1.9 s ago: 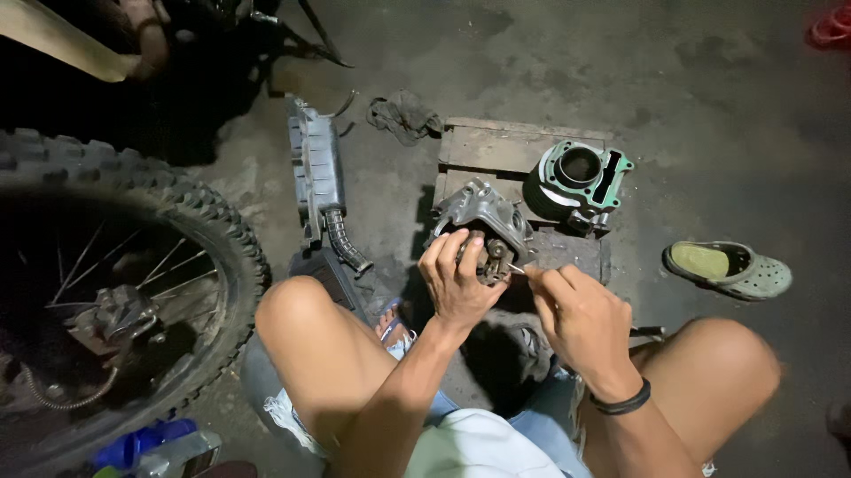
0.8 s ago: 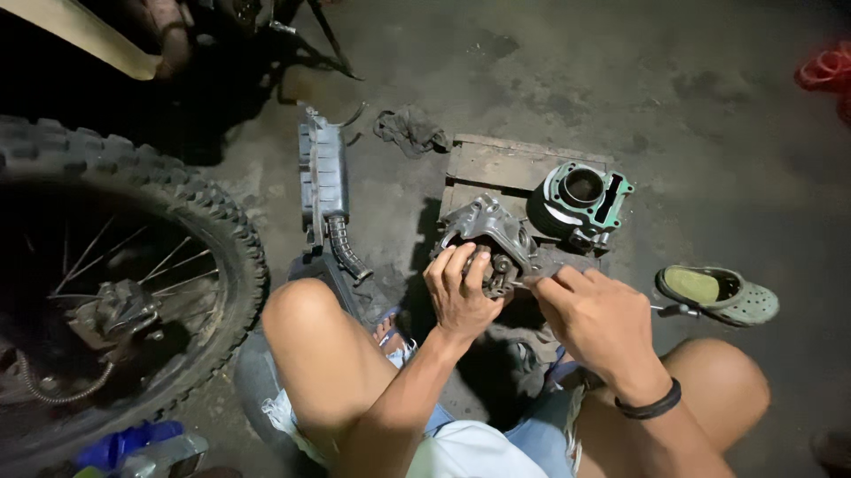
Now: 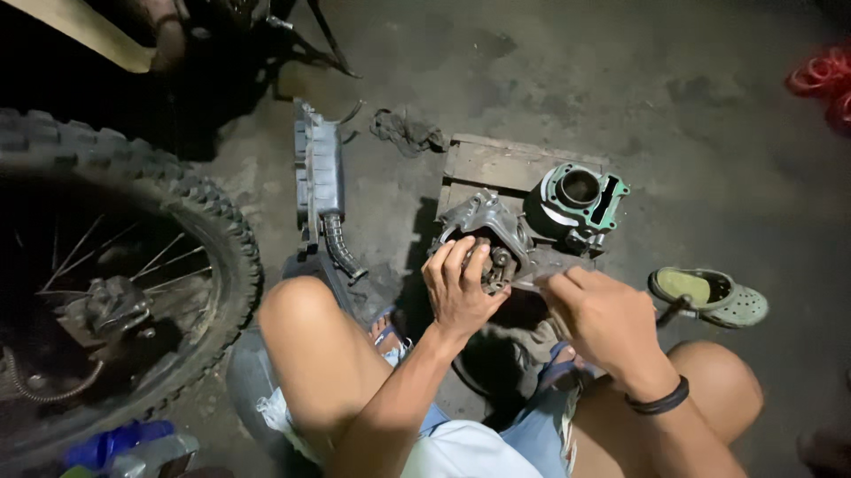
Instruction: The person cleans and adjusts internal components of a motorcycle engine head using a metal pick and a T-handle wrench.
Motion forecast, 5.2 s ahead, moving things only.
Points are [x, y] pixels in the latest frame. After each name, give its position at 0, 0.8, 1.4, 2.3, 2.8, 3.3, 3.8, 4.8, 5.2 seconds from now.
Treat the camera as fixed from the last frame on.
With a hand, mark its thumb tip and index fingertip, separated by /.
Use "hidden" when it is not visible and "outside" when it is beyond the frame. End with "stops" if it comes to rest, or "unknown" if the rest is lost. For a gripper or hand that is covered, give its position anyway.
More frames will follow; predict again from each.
silver motorcycle cylinder head: [485, 242] [488, 243] [489, 239] [490, 237] [488, 233] [491, 227] [492, 228] [489, 219] [489, 219]
T-handle wrench with thin metal shaft: [605, 299] [589, 292] [588, 298] [595, 298] [651, 291] [690, 314] [713, 320] [567, 296] [564, 290]
left hand: [513, 276]/[484, 247] [509, 274]/[485, 251] [515, 274]/[481, 241] [513, 270]/[485, 232] [516, 266]/[476, 221] [513, 257]/[474, 211] [514, 256]/[472, 210] [505, 259]/[471, 193] [503, 259]/[470, 194]
right hand: [552, 307]/[561, 301] [563, 282]/[563, 275] [560, 284]/[557, 275] [572, 278]/[569, 275] [643, 260]/[648, 246] [681, 283]/[714, 245] [672, 272]/[640, 263] [536, 257]/[536, 250] [531, 255]/[534, 255]

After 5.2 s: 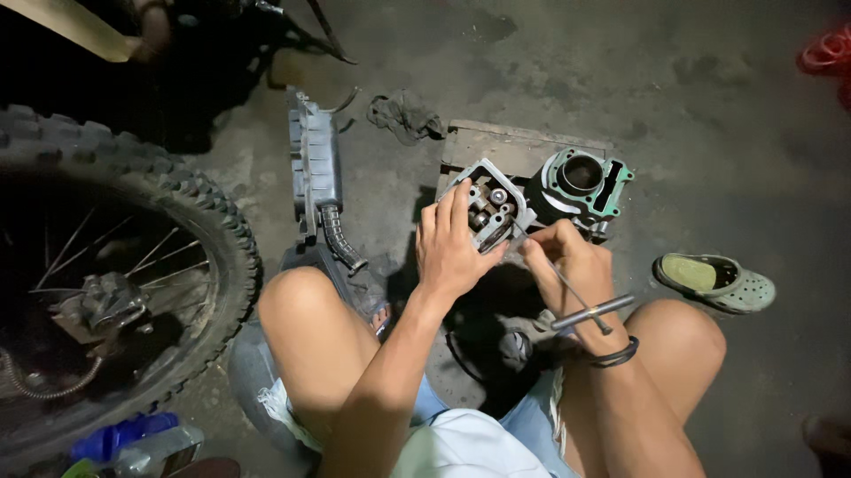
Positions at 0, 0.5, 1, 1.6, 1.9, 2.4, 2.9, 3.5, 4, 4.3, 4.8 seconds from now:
T-handle wrench with thin metal shaft: [564, 280] [540, 233] [578, 214] [556, 214] [557, 216] [551, 215] [645, 259] [611, 267] [602, 262] stops
right hand: [530, 244]/[532, 244] [504, 218]/[514, 219] [543, 207]/[531, 217] [524, 208]/[521, 214] [528, 209]/[523, 217] [524, 211]/[523, 216] [595, 223]/[577, 220] [583, 232]/[568, 224] stops

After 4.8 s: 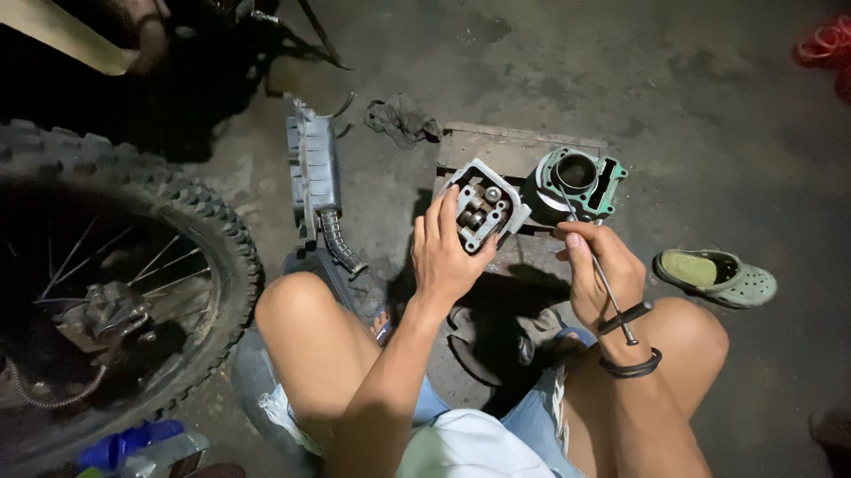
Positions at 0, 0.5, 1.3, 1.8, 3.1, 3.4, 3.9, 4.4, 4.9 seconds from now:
silver motorcycle cylinder head: [480, 207] [480, 208] [478, 203] [429, 200] [442, 234] [434, 234] [435, 233] [442, 237] [450, 234]
T-handle wrench with thin metal shaft: [596, 263] [597, 265] [616, 279] [621, 266] [609, 272] [605, 271] [604, 272] [596, 273] [603, 279]
left hand: [496, 235]/[456, 189] [491, 241]/[476, 187] [490, 241]/[462, 187] [389, 209]/[419, 195] [435, 233]/[402, 215] [443, 238]/[404, 224] [433, 250]/[402, 226] [447, 261]/[409, 224] [469, 263]/[415, 223]
right hand: [576, 234]/[562, 226] [571, 236]/[562, 225] [599, 235]/[581, 231] [606, 234]/[587, 231] [592, 239]/[574, 228] [587, 241]/[572, 226] [580, 241]/[570, 228] [571, 247]/[563, 232] [588, 245]/[564, 231]

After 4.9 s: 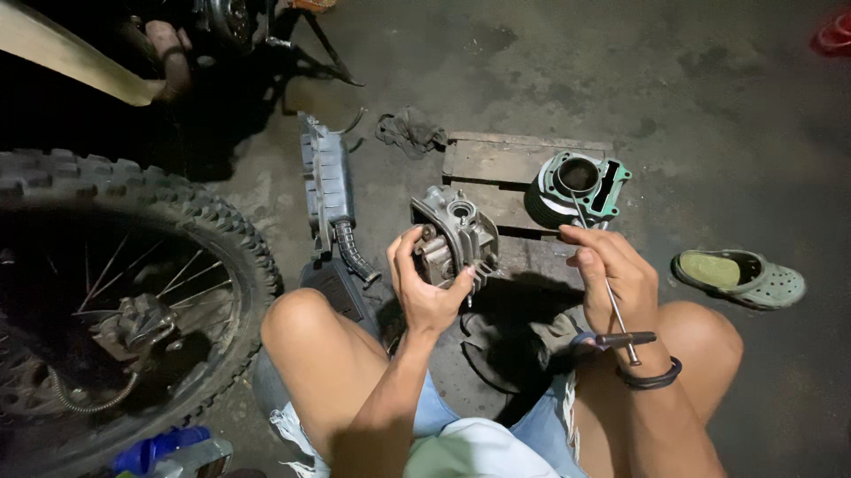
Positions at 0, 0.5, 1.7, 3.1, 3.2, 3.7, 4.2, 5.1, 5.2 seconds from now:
silver motorcycle cylinder head: [453, 240] [456, 239] [465, 243] [474, 249] [475, 248] [476, 244] [480, 238] [475, 249] [475, 249]
T-handle wrench with thin metal shaft: [605, 280] [604, 280] [591, 278] [539, 276] [538, 274] [536, 268] stops
left hand: [473, 268]/[419, 230] [474, 266]/[421, 229] [488, 271]/[447, 231] [495, 274]/[452, 238] [495, 274]/[455, 237] [489, 287]/[448, 218] [492, 295]/[473, 209] [442, 284]/[497, 226] [442, 284]/[492, 231]
right hand: [588, 247]/[564, 234] [584, 244]/[563, 230] [567, 249]/[555, 229] [513, 269]/[515, 236] [512, 265]/[516, 234] [514, 254]/[519, 231] [516, 253]/[522, 221] [513, 257]/[521, 226] [514, 260]/[518, 226]

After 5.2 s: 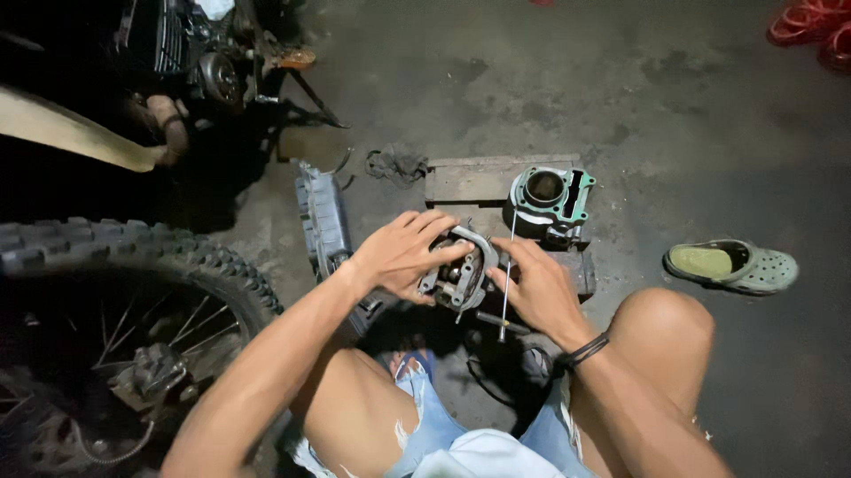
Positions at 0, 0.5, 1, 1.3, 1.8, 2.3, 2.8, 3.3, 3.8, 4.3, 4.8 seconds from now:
silver motorcycle cylinder head: [455, 267] [434, 235] [440, 229] [438, 236] [436, 244] [427, 244] stops
T-handle wrench with thin metal shaft: [508, 278] [534, 262] [543, 287] [539, 287] [508, 282] [550, 257] [550, 266] [516, 302] [518, 294] [547, 266] [549, 263]
left hand: [430, 303]/[468, 248] [450, 274]/[425, 217] [464, 262]/[425, 221] [466, 270]/[421, 224] [406, 216]/[402, 205] [391, 213]/[393, 212] [392, 213]/[393, 215] [397, 213]/[391, 215] stops
right hand: [491, 272]/[491, 241] [511, 253]/[518, 222] [526, 263]/[517, 242] [518, 272]/[502, 255] [480, 272]/[478, 255] [518, 291]/[516, 212] [606, 298]/[509, 230] [544, 366]/[485, 263] [494, 331]/[498, 260] [540, 301]/[517, 233] [560, 268]/[527, 245]

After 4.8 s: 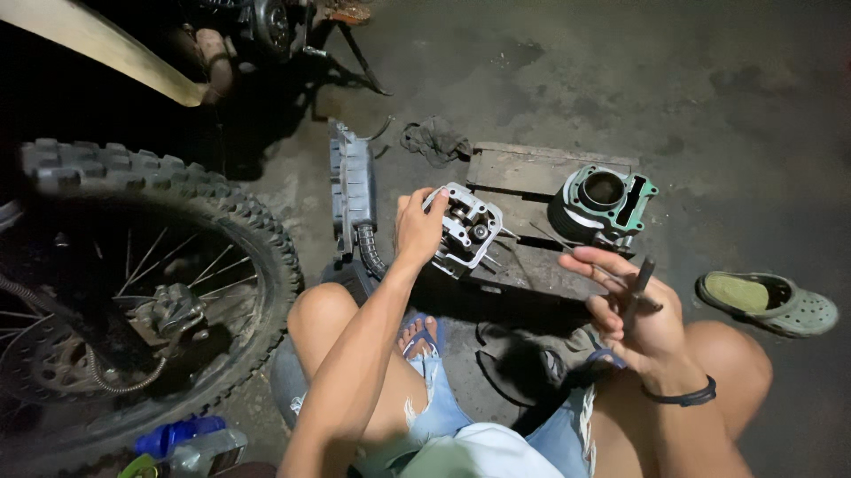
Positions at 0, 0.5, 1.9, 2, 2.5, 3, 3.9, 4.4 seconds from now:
silver motorcycle cylinder head: [464, 230] [464, 230] [491, 233] stops
T-handle wrench with thin metal shaft: [601, 270] [563, 268] [543, 300] [541, 296] [540, 300] [540, 308] [542, 301] [540, 299]
left hand: [445, 193]/[433, 193] [448, 191]/[438, 190] [478, 207]/[474, 188] [475, 206]/[473, 189] [478, 210]/[478, 191] stops
right hand: [614, 278]/[578, 247] [532, 344]/[559, 245] [566, 331]/[555, 307] [564, 328]/[553, 305] [563, 330]/[547, 309] [564, 335]/[548, 315] [565, 330]/[552, 309] [563, 329]/[553, 307]

